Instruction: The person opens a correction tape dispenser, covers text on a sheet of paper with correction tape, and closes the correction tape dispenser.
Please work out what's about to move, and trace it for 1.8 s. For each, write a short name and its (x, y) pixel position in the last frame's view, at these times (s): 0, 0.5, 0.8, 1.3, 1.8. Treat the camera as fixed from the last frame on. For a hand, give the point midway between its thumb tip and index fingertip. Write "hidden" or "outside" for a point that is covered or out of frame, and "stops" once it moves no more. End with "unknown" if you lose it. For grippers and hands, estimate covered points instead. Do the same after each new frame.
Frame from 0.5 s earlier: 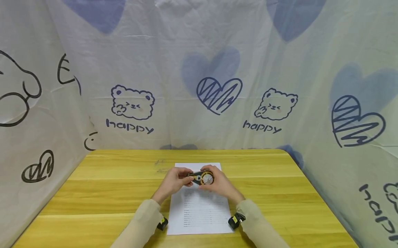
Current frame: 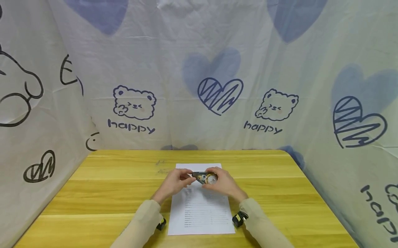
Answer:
correction tape dispenser: (206, 178) (219, 176) (228, 177) (246, 177) (254, 178)
left hand: (194, 174) (189, 177) (184, 179) (187, 185) (186, 185)
right hand: (202, 176) (216, 174) (225, 175) (242, 176) (250, 178)

